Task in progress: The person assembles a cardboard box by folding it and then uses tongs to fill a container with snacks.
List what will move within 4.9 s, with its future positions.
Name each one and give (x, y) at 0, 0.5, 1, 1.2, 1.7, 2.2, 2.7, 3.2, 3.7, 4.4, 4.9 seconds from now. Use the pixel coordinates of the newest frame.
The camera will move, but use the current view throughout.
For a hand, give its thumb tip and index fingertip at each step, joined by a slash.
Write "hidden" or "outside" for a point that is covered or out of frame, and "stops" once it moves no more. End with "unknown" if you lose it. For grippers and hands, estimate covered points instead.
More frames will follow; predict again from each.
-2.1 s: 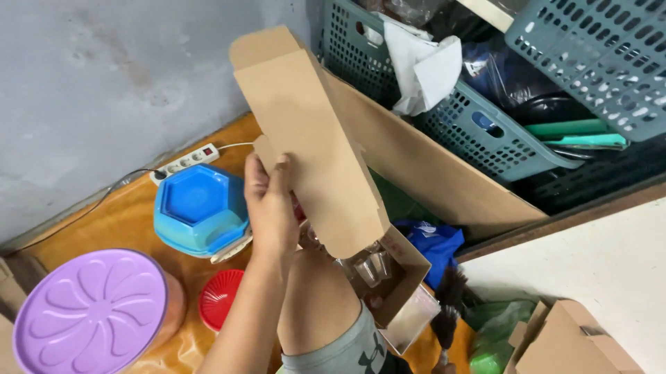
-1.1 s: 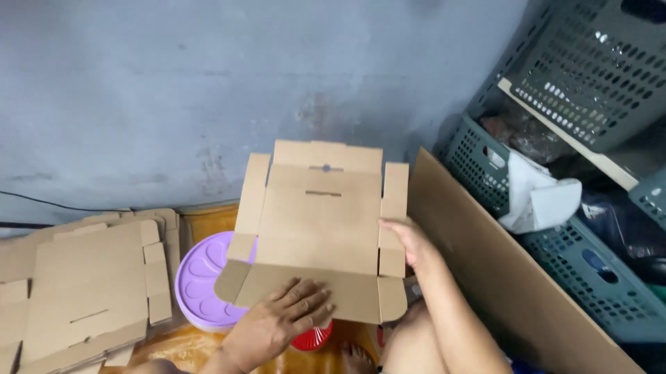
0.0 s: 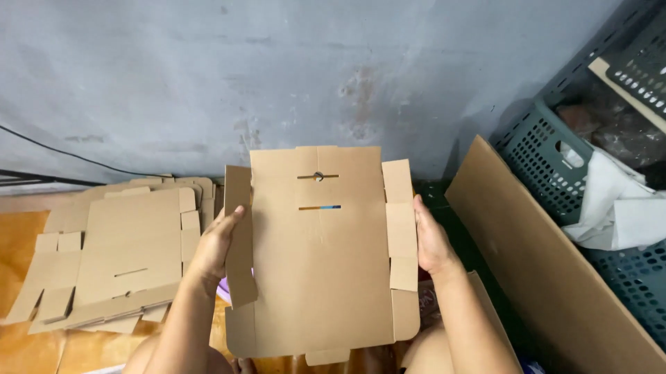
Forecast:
brown folding cardboard box: (321, 252) (318, 257) (321, 265) (321, 266) (324, 265) (327, 281) (325, 284) (327, 284) (321, 285) (318, 288) (328, 285)
left hand: (239, 212)/(238, 196) (222, 203)/(231, 208) (254, 209)/(260, 218) (258, 211)/(260, 223) (263, 214)/(254, 202) (257, 211)/(259, 219) (240, 204)/(260, 213) (255, 215)/(260, 221) (265, 220)/(264, 214) (275, 235)/(271, 215) (262, 251)/(263, 201)
right hand: (408, 190)/(389, 197) (407, 197)/(390, 199) (394, 212)/(381, 208) (390, 216)/(379, 212) (387, 216)/(385, 194) (384, 206)/(384, 208) (388, 200)/(385, 208) (395, 198)/(392, 200) (373, 218)/(371, 202) (363, 235)/(377, 194) (371, 229)/(381, 187)

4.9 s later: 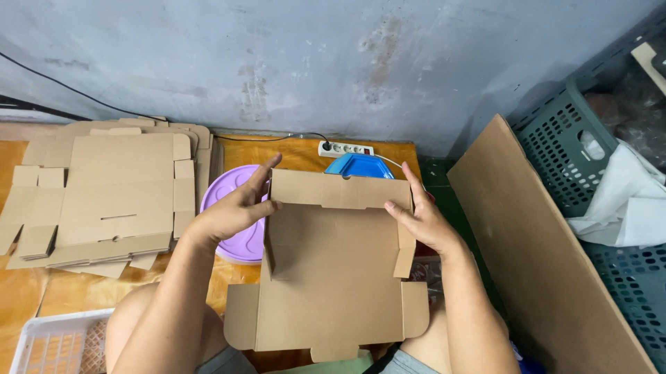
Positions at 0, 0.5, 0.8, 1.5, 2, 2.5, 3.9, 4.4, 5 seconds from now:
brown folding cardboard box: (335, 256) (334, 254) (330, 251) (329, 264) (327, 265) (320, 180) (337, 178) (337, 175) (335, 186)
left hand: (270, 211)/(275, 158) (282, 203)/(286, 164) (284, 201)/(288, 176) (280, 209)/(282, 193) (305, 215)/(307, 208) (271, 176)/(271, 175) (259, 158)/(269, 155) (260, 162)/(266, 162) (262, 159)/(260, 156)
right hand: (387, 204)/(403, 162) (385, 207)/(402, 161) (382, 210)/(392, 178) (381, 210)/(381, 199) (368, 210)/(364, 201) (413, 182)/(432, 163) (427, 179)/(408, 183) (428, 178)/(414, 186) (420, 178)/(413, 181)

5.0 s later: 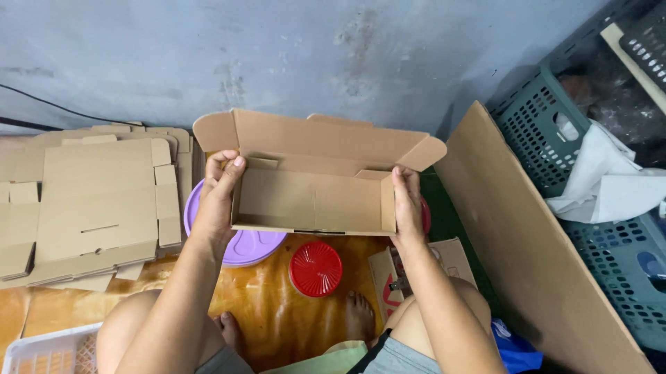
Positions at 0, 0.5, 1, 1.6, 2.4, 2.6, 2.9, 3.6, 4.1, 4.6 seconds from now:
brown folding cardboard box: (315, 182) (315, 173) (305, 176) (310, 176) (314, 178) (313, 190) (314, 194) (314, 196) (326, 193) (333, 195)
left hand: (237, 159)/(235, 156) (235, 157)/(238, 155) (230, 156)/(232, 158) (210, 153)/(224, 154) (243, 165)/(238, 142) (239, 166)/(239, 147) (232, 162)/(239, 159) (241, 170)/(246, 157) (248, 171)/(260, 156) (263, 160)/(276, 160)
right hand: (400, 168)/(394, 171) (395, 168)/(395, 163) (399, 174)/(385, 163) (388, 176)/(385, 175) (387, 179)/(387, 168) (387, 181)/(387, 165) (397, 171)/(384, 165) (384, 180)/(383, 162) (407, 174)/(395, 158) (401, 173)/(390, 173)

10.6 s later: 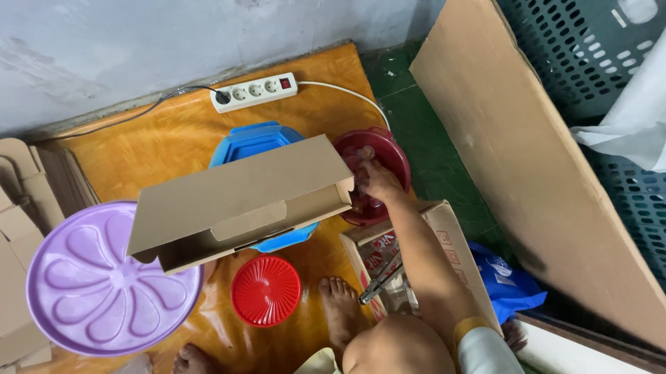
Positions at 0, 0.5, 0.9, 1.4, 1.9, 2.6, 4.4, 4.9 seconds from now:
brown folding cardboard box: (245, 206) (245, 206) (245, 206) (245, 206) (251, 189) (258, 189) (252, 200) (252, 200)
handful of small jelly cups: hidden (363, 175) (370, 167) (369, 228) (337, 193) (299, 177) stops
sealed clear water cup with red label: hidden hidden hidden hidden hidden hidden (461, 268) outside
right hand: (362, 185)/(362, 166) (367, 179)/(365, 165) (369, 161)/(377, 149) (380, 215)/(377, 188) (354, 177)/(356, 166) (418, 208)/(419, 191) (449, 277)/(483, 260) outside/(360, 351)

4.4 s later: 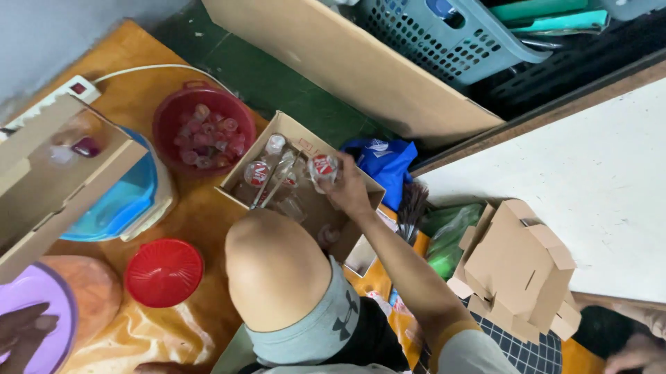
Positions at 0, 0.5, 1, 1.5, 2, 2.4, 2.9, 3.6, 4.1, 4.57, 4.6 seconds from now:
sealed clear water cup with red label: (324, 170) (112, 272) (89, 296) (81, 298) (85, 295) (83, 297) (82, 298) (94, 289) stops
left hand: (49, 311)/(49, 290) (86, 316)/(38, 249) (54, 296)/(54, 250) (50, 289)/(54, 257) (49, 286)/(56, 258) (43, 295)/(42, 269) (29, 303)/(31, 272) (27, 292)/(36, 259) (11, 300)/(33, 262) (19, 299)/(33, 260) (21, 299)/(33, 260)
right hand: (319, 182)/(335, 155) (123, 281)/(96, 212) (75, 276)/(57, 254) (64, 287)/(33, 266) (68, 280)/(35, 255) (53, 251)/(60, 232) (59, 255)/(55, 230) (78, 257)/(73, 224) (58, 263)/(48, 236) (69, 262)/(52, 224) (70, 262)/(52, 223)

